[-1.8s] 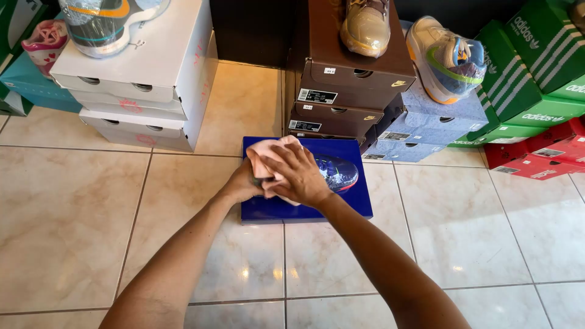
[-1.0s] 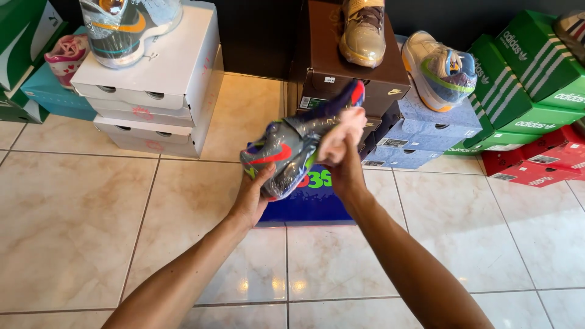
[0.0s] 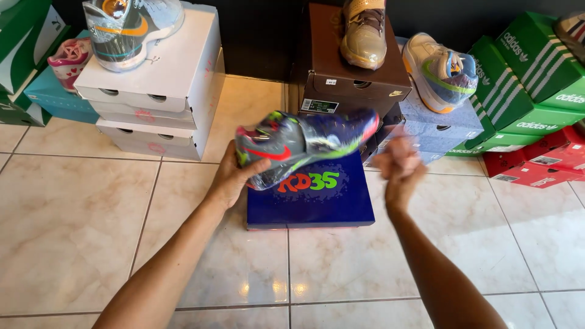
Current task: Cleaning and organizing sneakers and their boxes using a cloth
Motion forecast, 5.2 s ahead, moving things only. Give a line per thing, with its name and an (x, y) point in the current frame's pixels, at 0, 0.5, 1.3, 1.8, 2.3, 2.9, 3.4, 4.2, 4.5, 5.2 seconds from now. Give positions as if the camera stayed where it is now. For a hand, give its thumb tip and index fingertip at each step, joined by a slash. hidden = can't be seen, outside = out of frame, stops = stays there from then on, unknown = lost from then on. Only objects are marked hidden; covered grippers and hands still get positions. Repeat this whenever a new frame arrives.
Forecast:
pink cloth: (397, 154) (291, 172) (342, 179) (279, 169) (328, 169) (343, 171) (345, 169) (287, 160) (348, 158) (290, 159)
navy plastic-wrapped sneaker with red swoosh: (303, 144) (310, 178) (300, 178) (319, 180) (300, 177) (189, 206) (171, 208) stops
left hand: (274, 162)/(256, 137) (277, 199)/(268, 163) (274, 197)/(273, 161) (274, 196)/(270, 164) (275, 198)/(272, 162) (160, 243)/(146, 215) (127, 234)/(116, 206) (244, 203)/(239, 199) stops
right hand: (407, 155)/(396, 154) (284, 193)/(280, 160) (334, 198)/(342, 169) (278, 172)/(274, 150) (323, 194)/(323, 164) (337, 185)/(341, 171) (335, 181)/(345, 168) (289, 176)/(284, 161) (336, 166)/(342, 155) (295, 175)/(290, 156)

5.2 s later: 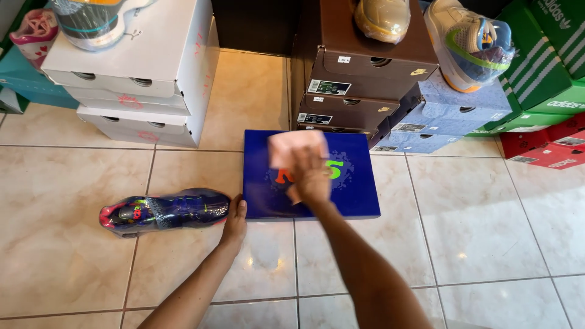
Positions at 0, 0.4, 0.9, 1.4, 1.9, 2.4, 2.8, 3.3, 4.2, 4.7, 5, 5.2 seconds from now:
pink cloth: (294, 152) (356, 148) (333, 151) (301, 157) (282, 156) (357, 150) (361, 152) (246, 167) (313, 155) (348, 147) (378, 185) (389, 187)
left hand: (244, 199)/(241, 194) (262, 205)/(243, 193) (253, 200)/(244, 191) (254, 200)/(241, 191) (258, 204)/(244, 191) (263, 205)/(244, 192) (262, 205)/(246, 192) (258, 201)/(243, 189) (260, 201)/(245, 189) (265, 204)/(243, 190) stops
right hand: (299, 169)/(294, 149) (348, 161)/(356, 148) (322, 172)/(328, 150) (303, 180)/(301, 160) (281, 180)/(280, 157) (345, 162)/(358, 148) (349, 164)/(357, 151) (255, 192)/(245, 174) (304, 176)/(309, 156) (345, 183)/(346, 154) (382, 178)/(375, 186) (401, 181)/(402, 187)

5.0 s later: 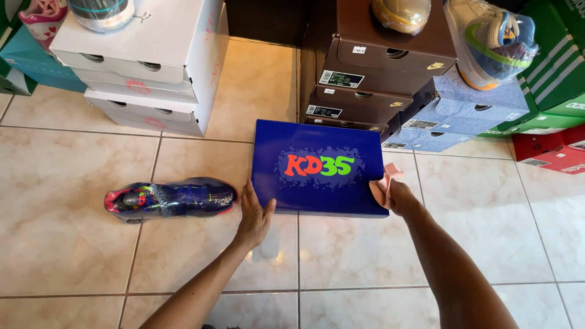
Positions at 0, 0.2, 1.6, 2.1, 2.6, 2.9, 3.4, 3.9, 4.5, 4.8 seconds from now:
pink cloth: (386, 183) (396, 186) (369, 149) (325, 146) (320, 150) (362, 151) (301, 155) (382, 159) (375, 158) (385, 168)
navy plastic-wrapped sneaker with red swoosh: (171, 199) (171, 199) hidden hidden hidden hidden hidden (176, 192) (162, 216) (203, 186)
left hand: (273, 198)/(250, 179) (271, 199)/(250, 179) (257, 193)/(256, 189) (252, 194)/(253, 189) (253, 193)/(253, 188) (253, 193)/(253, 185) (252, 192)/(253, 188) (218, 211)/(201, 169) (158, 240)/(145, 211) (192, 214)/(183, 175)
right hand: (390, 177)/(382, 184) (409, 181)/(410, 187) (350, 159)/(359, 139) (309, 159)/(320, 137) (318, 164)/(317, 144) (342, 159)/(360, 142) (307, 177)/(300, 151) (379, 172)/(386, 153) (375, 167)/(382, 148) (388, 165)/(393, 152)

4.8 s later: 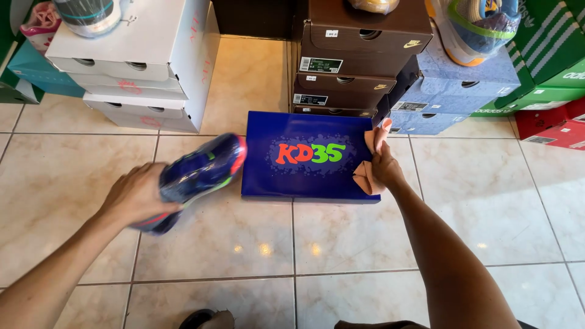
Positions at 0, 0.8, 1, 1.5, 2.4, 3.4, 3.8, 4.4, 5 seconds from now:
pink cloth: (373, 157) (375, 170) (373, 167) (373, 170) (356, 181) (342, 187) (355, 180) (323, 211) (342, 222)
navy plastic-wrapped sneaker with red swoosh: (187, 181) (298, 154) (298, 154) (298, 154) (298, 154) (298, 154) (265, 165) (243, 168) (264, 161)
blue KD35 shoebox: (311, 155) (309, 172) (305, 169) (293, 173) (264, 178) (256, 178) (261, 180) (242, 173) (249, 174)
left hand: (177, 207)/(168, 170) (238, 145)/(228, 136) (242, 189)/(243, 182) (256, 195)/(257, 189) (215, 201)/(205, 193) (187, 178)/(185, 172) (207, 167)/(195, 164) (252, 188)/(211, 145) (215, 149)/(204, 126)
right hand: (376, 154)/(381, 141) (376, 162)/(377, 164) (370, 161)/(374, 161) (370, 163)/(372, 162) (345, 174)/(348, 172) (328, 180)/(336, 181) (336, 181)/(343, 162) (296, 208)/(308, 207) (298, 208)/(324, 214)

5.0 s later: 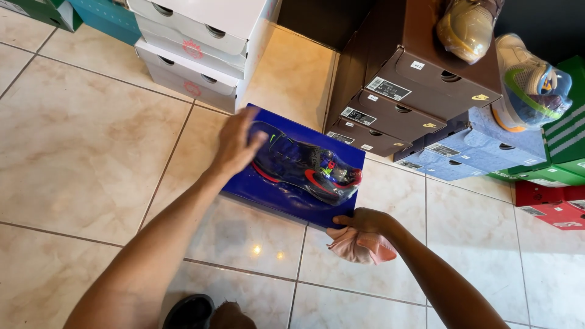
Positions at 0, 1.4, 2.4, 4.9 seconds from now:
pink cloth: (362, 245) (316, 243) (311, 172) hidden
navy plastic-wrapped sneaker with red swoosh: (302, 164) (372, 45) stops
blue KD35 shoebox: (292, 174) (275, 154) (293, 89) (305, 72)
left hand: (264, 140)/(260, 114) (215, 197)/(206, 182) (242, 122)/(235, 124) (348, 222)/(349, 211)
right hand: (323, 220)/(342, 232) (304, 213)/(306, 222) (314, 148)/(318, 156) unknown

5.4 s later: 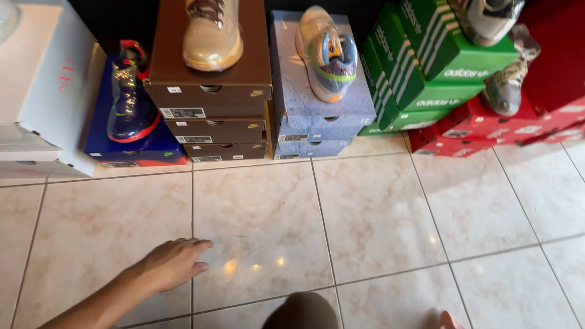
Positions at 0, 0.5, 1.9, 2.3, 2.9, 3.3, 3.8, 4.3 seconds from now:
pink cloth: hidden (463, 288) hidden hidden (352, 77) (343, 66) (340, 77) (386, 53)
white and blue sneaker with green swoosh: (326, 53) (326, 53) (326, 53) (345, 42) (339, 90) (329, 90) (329, 103) (341, 130)
left hand: (203, 266)/(208, 246) (291, 301)/(295, 279) (337, 188)/(341, 170) (370, 87)/(359, 58) (355, 111)/(313, 104) (338, 88)/(309, 104) (337, 122)/(311, 124) (321, 188)/(325, 171)

